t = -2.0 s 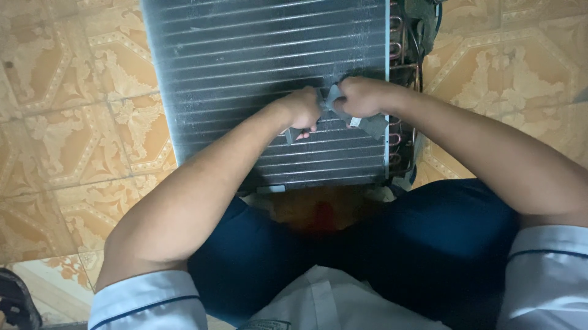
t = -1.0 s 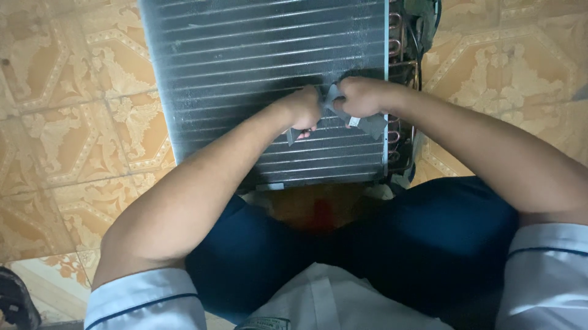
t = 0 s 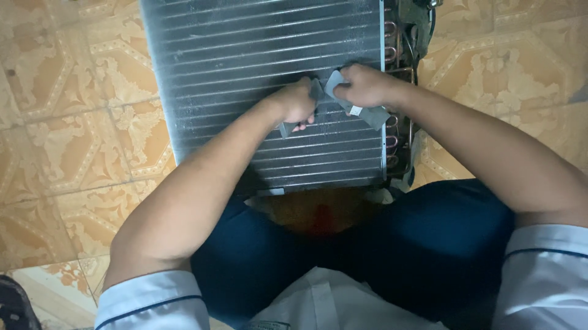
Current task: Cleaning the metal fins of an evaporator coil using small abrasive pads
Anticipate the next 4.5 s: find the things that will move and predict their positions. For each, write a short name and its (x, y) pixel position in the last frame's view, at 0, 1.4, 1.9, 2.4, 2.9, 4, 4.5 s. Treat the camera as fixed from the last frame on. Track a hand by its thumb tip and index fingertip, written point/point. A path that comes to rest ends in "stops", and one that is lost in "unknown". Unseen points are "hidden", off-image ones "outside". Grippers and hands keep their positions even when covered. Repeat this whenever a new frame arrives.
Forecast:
gray abrasive pad with white label: (356, 101) (357, 103) (357, 106) (356, 108) (353, 110) (354, 117) (354, 119)
plain gray abrasive pad: (300, 108) (301, 109) (300, 112) (301, 114) (301, 117) (301, 123) (302, 125)
left hand: (310, 101)/(308, 92) (310, 102)/(309, 93) (307, 105)/(310, 100) (309, 110)/(310, 107) (310, 116)/(313, 113) (312, 123)/(313, 116) (312, 127)/(313, 133)
right hand: (335, 91)/(339, 94) (332, 97)/(340, 85) (332, 101)/(340, 94) (334, 104)/(341, 96) (334, 107)/(342, 98) (336, 110)/(342, 111) (336, 115)/(344, 117)

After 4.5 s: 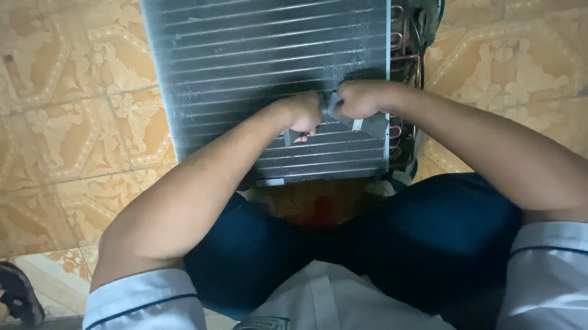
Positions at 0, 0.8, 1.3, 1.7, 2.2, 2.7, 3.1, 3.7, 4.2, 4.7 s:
gray abrasive pad with white label: (356, 115) (372, 85) (372, 88) (370, 86) (369, 88) (365, 90) stops
plain gray abrasive pad: (303, 120) (305, 99) (307, 99) (308, 96) (309, 93) (312, 91) (315, 92) (312, 94) stops
left hand: (314, 123)/(314, 129) (312, 95)/(321, 89) (311, 92)/(319, 82) (312, 87)/(319, 82) (317, 82)/(321, 79) (316, 80)/(323, 75) (321, 82)/(321, 74) (320, 80)/(323, 74) (321, 85)/(323, 81) (319, 89)/(321, 85)
right hand: (338, 110)/(346, 113) (354, 75)/(357, 76) (354, 81)/(355, 80) (353, 79)/(354, 79) (352, 81)/(354, 84) (350, 80)/(352, 82) (350, 80)/(349, 85) (348, 80)/(353, 85) stops

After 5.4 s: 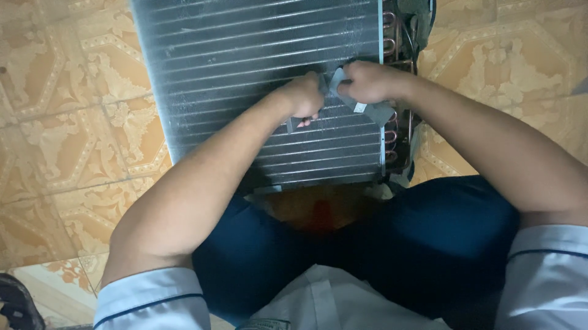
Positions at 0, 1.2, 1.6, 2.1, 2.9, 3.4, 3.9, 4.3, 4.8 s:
gray abrasive pad with white label: (361, 98) (372, 96) (372, 96) (376, 95) (368, 90) (365, 92) (363, 94) (363, 94) (366, 90)
left hand: (315, 97)/(312, 90) (296, 106)/(306, 82) (296, 106)/(303, 89) (297, 104)/(308, 86) (308, 91)/(309, 66) (311, 92)/(314, 71) (308, 93)/(318, 88) stops
right hand: (337, 90)/(347, 83) (348, 92)/(354, 91) (349, 92)/(357, 92) (354, 92)/(357, 95) (348, 82)/(346, 85) (345, 82)/(343, 85) (346, 87)/(340, 93) (344, 86)/(344, 90) (346, 82)/(345, 77)

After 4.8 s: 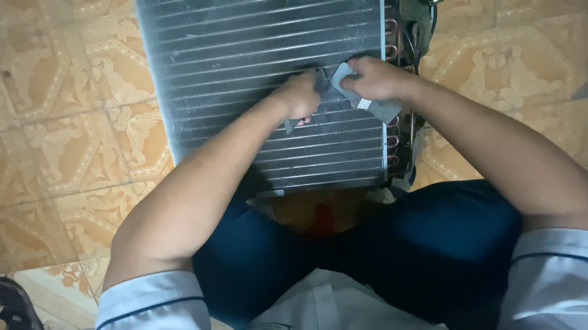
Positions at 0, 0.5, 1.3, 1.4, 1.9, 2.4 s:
gray abrasive pad with white label: (366, 93) (361, 97) (359, 99) (360, 100) (360, 103) (360, 110)
left hand: (306, 95)/(318, 89) (305, 98)/(314, 87) (313, 96)/(318, 89) (314, 97)/(317, 93) (312, 105)/(321, 98) (318, 107)/(315, 101)
right hand: (346, 85)/(344, 81) (343, 87)/(348, 87) (345, 89)/(347, 92) (343, 90)/(350, 94) (342, 94)/(350, 93) (347, 102)/(349, 102)

